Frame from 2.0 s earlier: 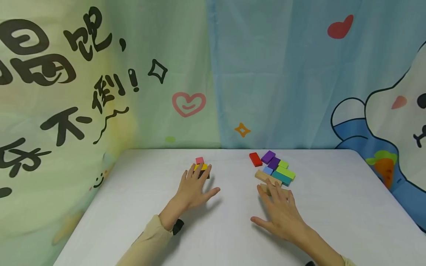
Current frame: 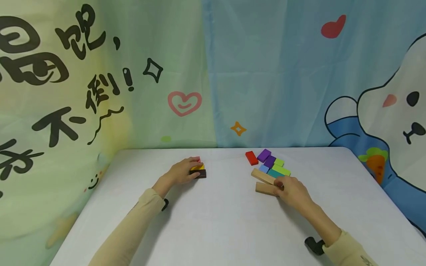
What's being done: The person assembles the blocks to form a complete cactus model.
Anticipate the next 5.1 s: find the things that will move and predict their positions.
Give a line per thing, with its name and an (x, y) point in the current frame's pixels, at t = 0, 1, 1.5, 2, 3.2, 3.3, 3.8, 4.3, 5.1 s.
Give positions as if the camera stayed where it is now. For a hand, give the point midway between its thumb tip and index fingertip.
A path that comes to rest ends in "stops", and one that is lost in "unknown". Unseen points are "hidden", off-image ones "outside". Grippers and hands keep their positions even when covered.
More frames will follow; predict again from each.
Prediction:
long wooden block: (268, 189) (249, 211) (239, 224) stops
long wooden block: (264, 177) (264, 177) (264, 177) (264, 177) (262, 178) (263, 179) (260, 182) (243, 188) (238, 195)
right hand: (278, 187) (250, 203) (242, 216) (244, 219) (270, 179) (270, 179) (265, 176) (247, 181) (242, 188)

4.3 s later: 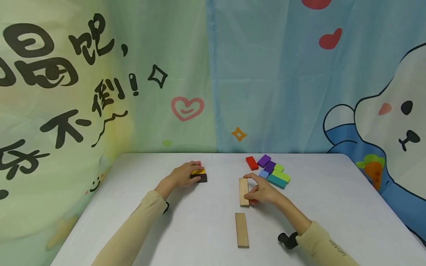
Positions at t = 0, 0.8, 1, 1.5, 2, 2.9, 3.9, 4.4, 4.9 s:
long wooden block: (244, 192) (239, 199) stops
small light blue block: (264, 174) (264, 174) (264, 174) (264, 174) (264, 174) (263, 174) (261, 175) (251, 175) (237, 181)
right hand: (248, 185) (243, 192) (243, 193) (243, 194) (244, 189) (267, 172) (265, 172) (255, 169) (242, 178)

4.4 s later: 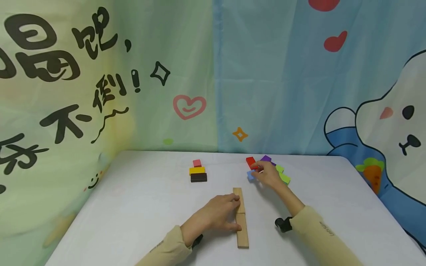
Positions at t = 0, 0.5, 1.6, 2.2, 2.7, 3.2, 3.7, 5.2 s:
small light blue block: (252, 175) (236, 181) (230, 183) stops
red block: (252, 162) (252, 162) (251, 162) (240, 165) (233, 171) (233, 172) (230, 177) (230, 177)
purple block: (266, 160) (266, 160) (266, 160) (266, 160) (266, 160) (266, 160) hidden (238, 156)
right hand: (256, 169) (242, 178) (257, 162) (246, 160) (239, 168) (239, 170) (257, 156) (244, 153)

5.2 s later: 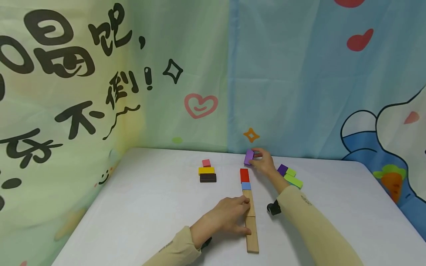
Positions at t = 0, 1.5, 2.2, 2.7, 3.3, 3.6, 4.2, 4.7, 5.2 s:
long wooden block: (252, 234) (251, 238) (252, 252) stops
long wooden block: (249, 202) (249, 205) (251, 217) stops
purple block: (249, 157) (243, 165) (244, 171) stops
small lime green block: (291, 173) (291, 173) (291, 173) (291, 173) (291, 172) (275, 167) (249, 159) (245, 162) (244, 163)
left hand: (255, 217) (253, 220) (255, 232) stops
right hand: (255, 155) (249, 162) (250, 169) (261, 160) (296, 172) unknown

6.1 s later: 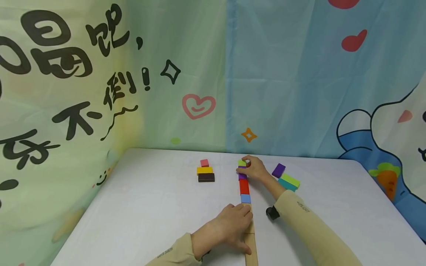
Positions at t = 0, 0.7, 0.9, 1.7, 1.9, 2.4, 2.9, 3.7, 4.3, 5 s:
dark purple block: (278, 171) (278, 171) (278, 171) (280, 171) (281, 170) (278, 169) (265, 205) (261, 207) stops
right hand: (244, 163) (244, 164) (244, 163) (285, 170) (286, 168) (281, 167) (268, 199) (265, 206) (264, 206) (285, 183)

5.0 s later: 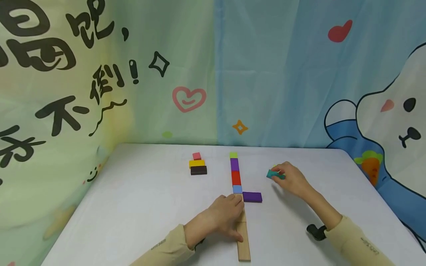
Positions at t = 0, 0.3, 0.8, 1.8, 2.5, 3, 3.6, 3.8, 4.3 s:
long lime green block: (277, 168) (281, 171) (285, 171) (259, 180) (258, 183) stops
left hand: (246, 220) (246, 220) (246, 220) (246, 221) (249, 212) (253, 212) stops
right hand: (275, 174) (284, 172) (290, 171) (262, 177) (262, 179) (263, 180) (263, 181) (265, 178) (275, 172)

